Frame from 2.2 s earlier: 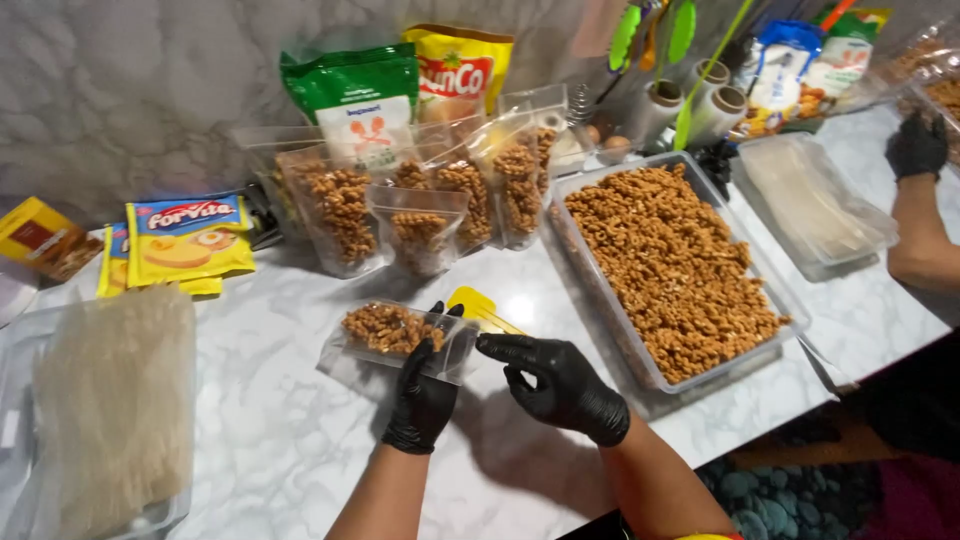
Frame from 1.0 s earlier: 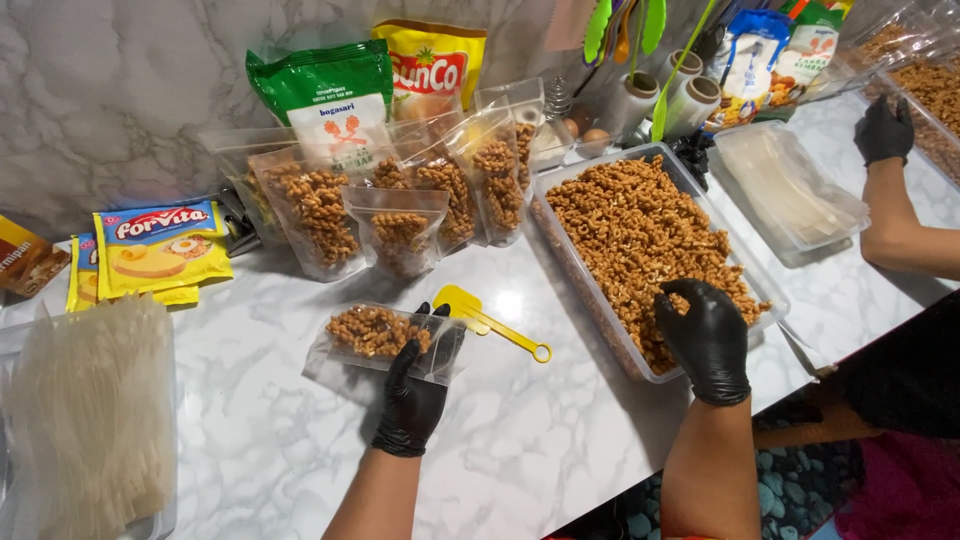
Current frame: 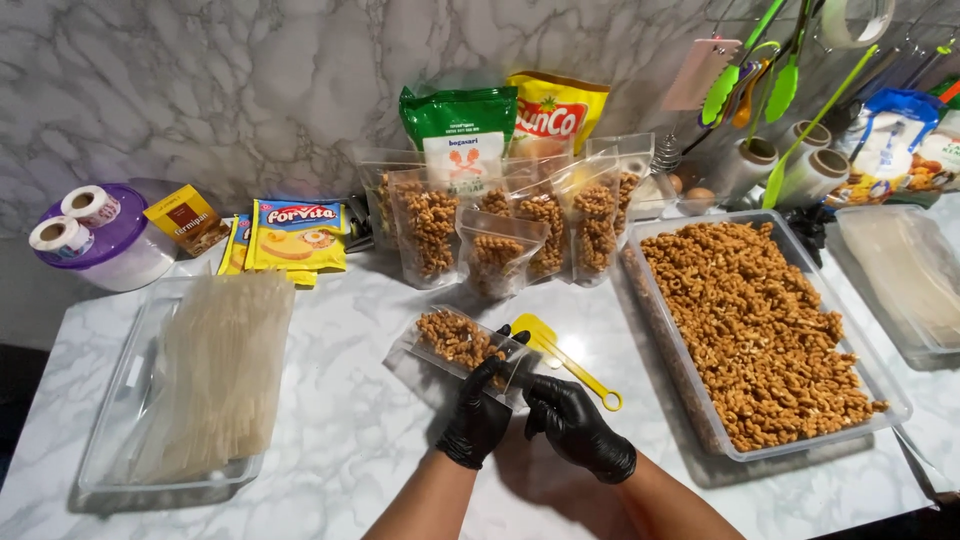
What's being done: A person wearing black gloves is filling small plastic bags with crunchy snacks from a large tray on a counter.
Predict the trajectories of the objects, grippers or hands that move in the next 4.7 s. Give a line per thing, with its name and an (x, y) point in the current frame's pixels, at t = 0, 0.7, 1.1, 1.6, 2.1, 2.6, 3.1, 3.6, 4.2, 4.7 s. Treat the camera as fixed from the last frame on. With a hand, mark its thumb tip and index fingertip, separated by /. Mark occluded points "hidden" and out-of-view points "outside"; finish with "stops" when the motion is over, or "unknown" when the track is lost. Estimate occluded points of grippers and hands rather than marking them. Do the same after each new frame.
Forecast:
left hand: (494, 359)/(507, 327) (492, 357)/(508, 326) (489, 358)/(505, 327) (492, 356)/(505, 324) (489, 355)/(503, 328) (490, 359)/(504, 328) (490, 357)/(502, 327) (494, 354)/(505, 326) (527, 368)/(512, 328) (495, 357)/(509, 324)
right hand: (537, 405)/(510, 376) (532, 412)/(515, 368) (545, 408)/(518, 390) (556, 399)/(522, 376) (737, 364)/(732, 356) (712, 357)/(710, 344) (705, 348)/(710, 329) (539, 393)/(534, 376) (542, 385)/(521, 366) (547, 405)/(516, 362)

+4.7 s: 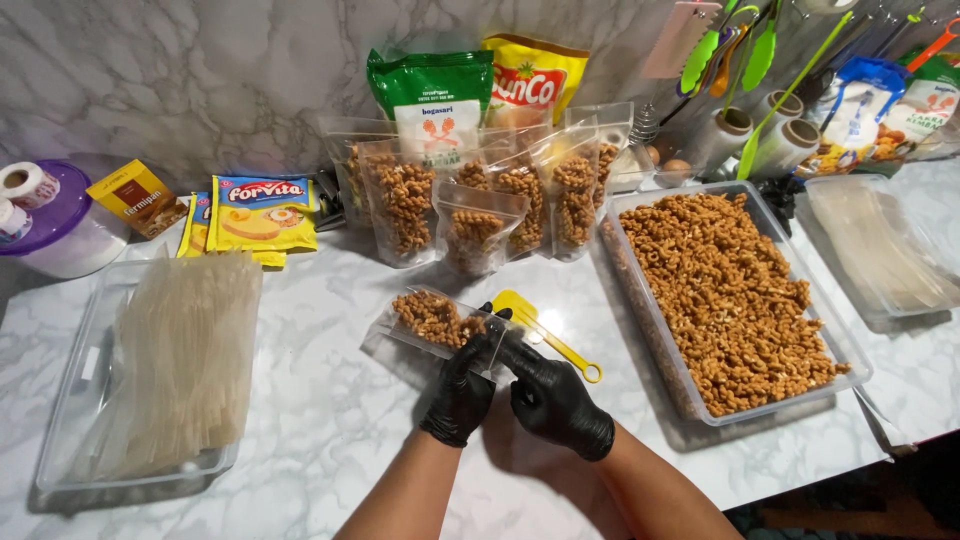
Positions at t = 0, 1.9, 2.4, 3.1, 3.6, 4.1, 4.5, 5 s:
left hand: (479, 338)/(492, 304) (422, 322)/(452, 296) (442, 334)/(475, 312) (445, 333)/(476, 312) stops
right hand: (532, 383)/(500, 342) (514, 348)/(499, 336) (654, 325)/(646, 319) (684, 344)/(683, 325) (672, 321)/(670, 307) (511, 375)/(504, 371) (513, 369)/(503, 357) (528, 384)/(496, 365)

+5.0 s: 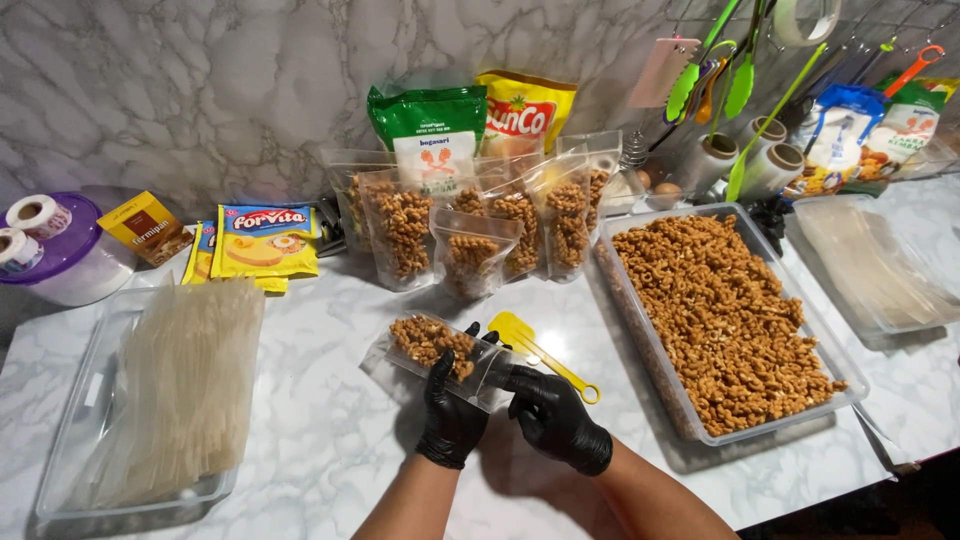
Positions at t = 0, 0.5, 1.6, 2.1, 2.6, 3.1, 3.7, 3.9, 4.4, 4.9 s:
left hand: (446, 354)/(473, 327) (450, 355)/(475, 327) (450, 356)/(472, 328) (450, 358)/(473, 328) (450, 357)/(475, 327) (452, 351)/(480, 333) (458, 337)/(488, 326) (457, 344)/(483, 330) (453, 356)/(474, 330) (453, 358)/(475, 329)
right hand: (523, 396)/(492, 378) (522, 404)/(503, 401) (682, 323)/(667, 328) (685, 288)/(670, 273) (694, 299)/(683, 286) (559, 391)/(560, 374) (507, 387)/(505, 380) (505, 397)/(498, 391) (576, 374)/(562, 349) (694, 334)/(710, 350)

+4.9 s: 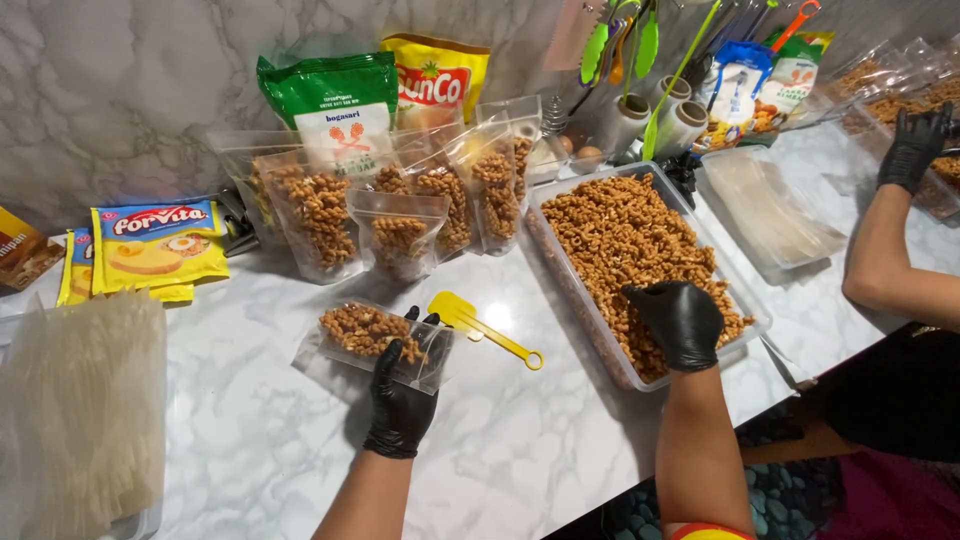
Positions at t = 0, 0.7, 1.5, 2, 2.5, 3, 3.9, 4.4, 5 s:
right hand: (623, 289)/(638, 302) (610, 294)/(618, 288) (454, 361)/(448, 376) (456, 375)/(432, 358) (462, 378)/(443, 356) (661, 271)/(652, 261) (628, 268)/(625, 266) (614, 277)/(607, 261) (584, 295)/(584, 279)

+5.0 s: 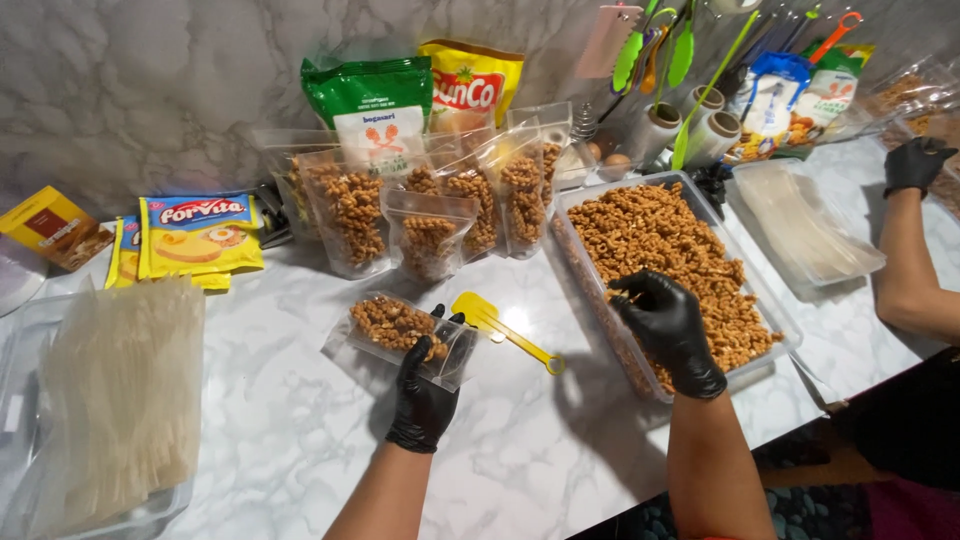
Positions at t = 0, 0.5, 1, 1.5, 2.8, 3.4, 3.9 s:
right hand: (612, 302)/(612, 286) (473, 361)/(478, 334) (485, 370)/(466, 363) (486, 381)/(459, 350) (668, 330)/(663, 313) (651, 338)/(646, 314) (656, 329)/(667, 316)

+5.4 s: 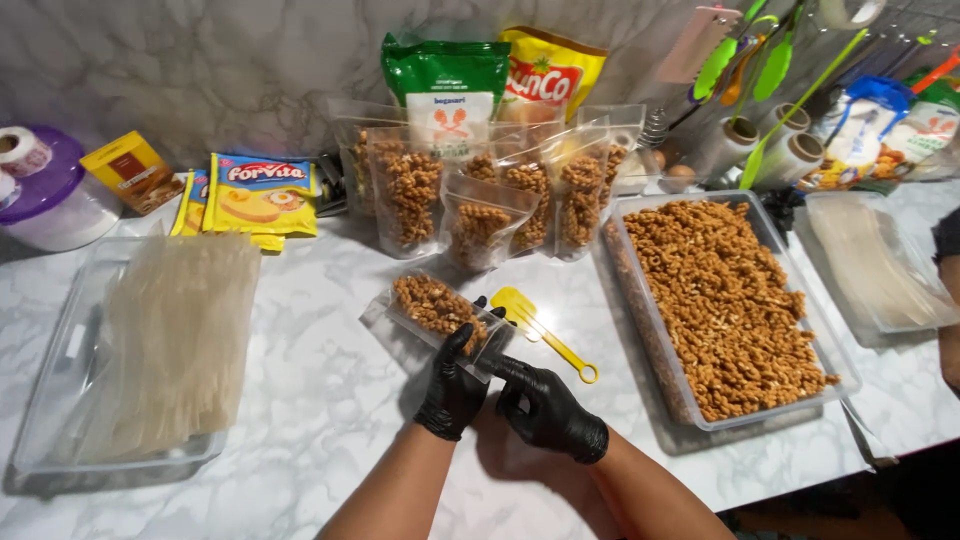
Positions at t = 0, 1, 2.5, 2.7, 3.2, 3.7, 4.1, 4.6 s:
small clear snack pouch: (446, 314) (447, 318) (448, 318) (452, 322) (486, 358) (505, 374) (507, 368) (428, 357)
left hand: (465, 327)/(481, 304) (463, 329)/(480, 303) (456, 321)/(481, 299) (444, 331)/(482, 301) (429, 356)/(520, 341) (472, 429)/(473, 442) (475, 416)/(468, 425) (388, 362)/(455, 317)
right hand: (516, 412)/(505, 397) (674, 332)/(674, 318) (517, 372)/(502, 345) (513, 373)/(504, 356) (516, 371)/(505, 357) (528, 346)/(515, 349) (519, 345)/(534, 357) (489, 390)/(477, 376)

